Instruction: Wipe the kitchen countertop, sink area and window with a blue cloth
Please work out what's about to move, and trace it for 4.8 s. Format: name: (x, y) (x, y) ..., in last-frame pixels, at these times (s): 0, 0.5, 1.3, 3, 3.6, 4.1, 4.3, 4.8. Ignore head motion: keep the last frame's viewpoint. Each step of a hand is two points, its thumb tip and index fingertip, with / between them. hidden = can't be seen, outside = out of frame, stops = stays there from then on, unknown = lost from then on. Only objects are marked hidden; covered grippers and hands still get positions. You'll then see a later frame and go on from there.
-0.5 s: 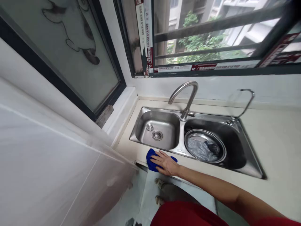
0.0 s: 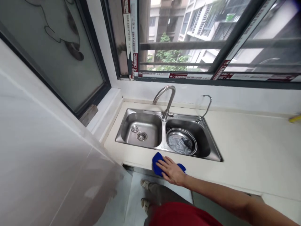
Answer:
blue cloth: (163, 165) (145, 160) (206, 163) (242, 167) (222, 138) (213, 122) (211, 119) (211, 119)
right hand: (163, 175)/(156, 165) (141, 168)/(137, 158) (199, 169)/(195, 158) (237, 167)/(239, 159) (214, 138)/(216, 132) (208, 124)/(207, 118) (206, 121)/(204, 116) (205, 121)/(204, 116)

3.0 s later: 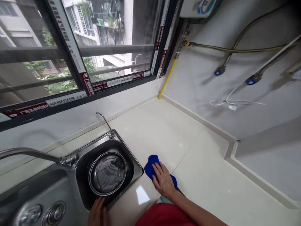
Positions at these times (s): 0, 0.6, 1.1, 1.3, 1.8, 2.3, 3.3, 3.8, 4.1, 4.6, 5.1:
blue cloth: (156, 171) (135, 150) (123, 137) (121, 134) (121, 134) (129, 146) (146, 171) (129, 177) (101, 168) (86, 134) (91, 137)
right hand: (154, 175)/(152, 164) (131, 156)/(129, 146) (121, 142)/(118, 135) (119, 139)/(115, 134) (118, 140)/(115, 134) (126, 153)/(123, 146) (146, 158)/(141, 157) (133, 162)/(128, 161) (146, 156)/(143, 155) (154, 159)/(151, 153) (154, 159)/(151, 154)

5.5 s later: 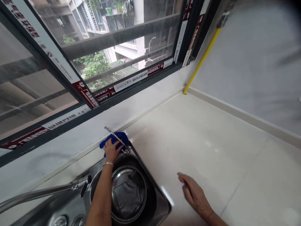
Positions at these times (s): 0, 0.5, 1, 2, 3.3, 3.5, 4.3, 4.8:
blue cloth: (115, 141) (120, 137) (113, 146) (88, 162) (85, 168) (82, 169) (73, 172) (103, 150)
left hand: (122, 145)/(120, 140) (128, 141)/(125, 136) (119, 148)/(118, 144) (92, 163)/(93, 160) (93, 169)/(86, 162) unknown

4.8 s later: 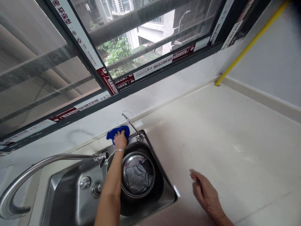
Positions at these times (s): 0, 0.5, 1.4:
blue cloth: (119, 134) (126, 132) (111, 156)
left hand: (123, 136)/(124, 131) (127, 136)/(130, 130) (112, 167)/(117, 162)

